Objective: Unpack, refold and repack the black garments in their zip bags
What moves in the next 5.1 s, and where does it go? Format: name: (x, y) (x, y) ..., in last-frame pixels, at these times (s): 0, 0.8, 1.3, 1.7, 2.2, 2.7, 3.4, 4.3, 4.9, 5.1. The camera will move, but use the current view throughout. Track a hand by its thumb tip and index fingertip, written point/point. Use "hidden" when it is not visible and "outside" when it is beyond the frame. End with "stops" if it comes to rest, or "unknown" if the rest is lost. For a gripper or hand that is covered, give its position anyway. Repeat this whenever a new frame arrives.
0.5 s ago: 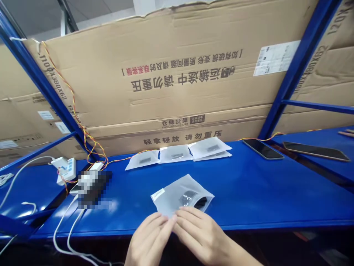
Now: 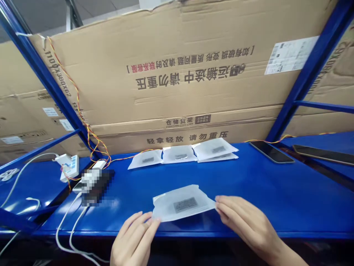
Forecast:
frosted zip bag: (183, 203) (145, 153) (142, 156) stops
frosted zip bag: (179, 154) (179, 154) (184, 150) (195, 180) (184, 201) (180, 204) (175, 197) (176, 206) (152, 199) (138, 196)
left hand: (147, 233)/(161, 218) (142, 157)/(149, 149) (179, 162)/(179, 155) (196, 201)/(193, 201) (178, 161)/(178, 168) (173, 160)/(171, 170) (173, 162)/(166, 171) (177, 167)/(172, 176) (154, 167)/(149, 174) (142, 166)/(139, 171)
right hand: (222, 211)/(212, 207) (219, 210)/(212, 207) (221, 207)/(215, 203) (217, 190)/(213, 191) (181, 168)/(187, 174) (179, 173)/(188, 180) (194, 204)/(204, 215) unknown

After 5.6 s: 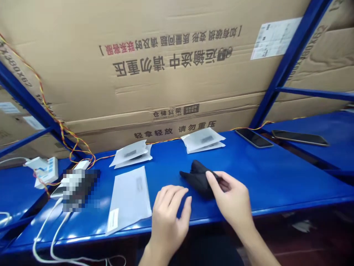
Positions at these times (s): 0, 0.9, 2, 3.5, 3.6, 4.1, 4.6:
black garment: (200, 180) (192, 188) (190, 193) (186, 195) stops
left hand: (185, 197)/(188, 191) (170, 190)/(169, 186) (144, 213)/(152, 216) (171, 162)/(170, 159) stops
right hand: (207, 176)/(205, 178) (217, 176)/(214, 171) (251, 204)/(248, 203) (200, 156)/(206, 158) stops

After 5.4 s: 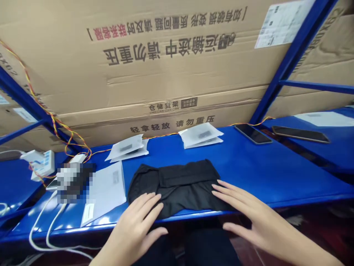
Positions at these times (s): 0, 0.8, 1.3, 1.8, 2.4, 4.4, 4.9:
frosted zip bag: (105, 192) (105, 192) (105, 192) (105, 192) (105, 192) (173, 173) (156, 173)
black garment: (178, 188) (184, 182) (182, 182) (183, 181) (184, 182) (294, 222) (170, 198)
left hand: (161, 221)/(163, 204) (154, 175)/(158, 174) (189, 213)/(191, 183) (183, 211)/(189, 193) (166, 209)/(171, 197) (154, 189)/(178, 174) (158, 200)/(181, 173)
right hand: (224, 213)/(212, 192) (213, 170)/(210, 165) (213, 163)/(214, 164) (200, 163)/(199, 158) (205, 174)/(214, 178) (246, 211)/(262, 189) (174, 184)/(165, 180)

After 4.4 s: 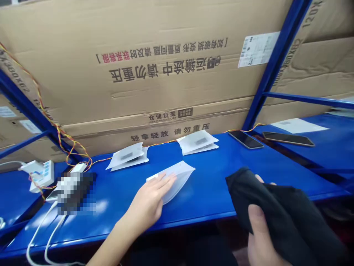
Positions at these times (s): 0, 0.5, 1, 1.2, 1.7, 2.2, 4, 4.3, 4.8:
frosted zip bag: (174, 180) (157, 180) (166, 180) (169, 188) (168, 189) (161, 197) (162, 148) stops
frosted zip bag: (197, 141) (197, 141) (197, 141) (197, 141) (197, 141) (197, 141) (188, 137) (173, 195) (174, 194)
black garment: (282, 218) (171, 203) (164, 198) (166, 205) (179, 190) hidden hidden hidden hidden
left hand: (156, 195)/(179, 179) (160, 206)/(181, 178) (150, 200)/(168, 181) (153, 215)/(160, 202) (150, 219)/(159, 217) (134, 236)/(145, 223) (140, 203)/(144, 199) (149, 162)/(148, 161) (164, 163)/(161, 172)
right hand: (242, 212)/(254, 190) (175, 190)/(166, 186) (169, 191)/(155, 182) (176, 204)/(169, 204) (160, 222)/(157, 223) (191, 187)/(186, 185) (197, 120)/(193, 123) (160, 163)/(160, 162) (163, 160)/(163, 161)

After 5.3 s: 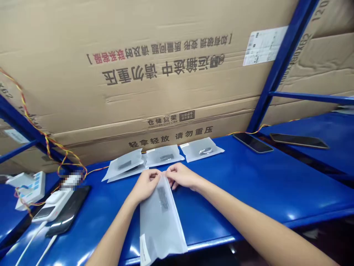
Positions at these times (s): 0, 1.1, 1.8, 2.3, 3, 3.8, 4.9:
frosted zip bag: (160, 218) (161, 206) (166, 211) (166, 208) (116, 206) stops
black garment: hidden hidden (167, 199) (178, 185) (180, 197) (199, 195) (197, 210)
left hand: (163, 173)/(164, 182) (156, 168)/(155, 177) (160, 170)/(161, 177) (151, 174)/(149, 185) (166, 215)/(170, 209) (172, 210)/(175, 193) (168, 218)/(171, 219)
right hand: (159, 174)/(167, 180) (167, 189)/(167, 193) (159, 191)/(170, 193) (171, 177)/(173, 170) (181, 200)/(178, 199) (228, 179)/(229, 177) unknown

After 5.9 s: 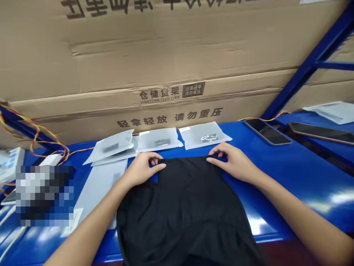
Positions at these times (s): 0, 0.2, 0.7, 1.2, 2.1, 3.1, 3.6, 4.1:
black garment: (187, 213) (187, 210) (189, 217) (186, 216) (179, 192) (170, 198) (180, 194) (158, 200)
left hand: (167, 165)/(164, 163) (165, 163)/(162, 164) (163, 229)/(166, 219) unknown
right hand: (206, 158)/(210, 157) (208, 154)/(212, 156) (240, 227)/(226, 206) (274, 255)/(252, 249) (219, 173)/(215, 169) (183, 192)/(184, 182) (204, 185)/(215, 192) (141, 231)/(134, 217)

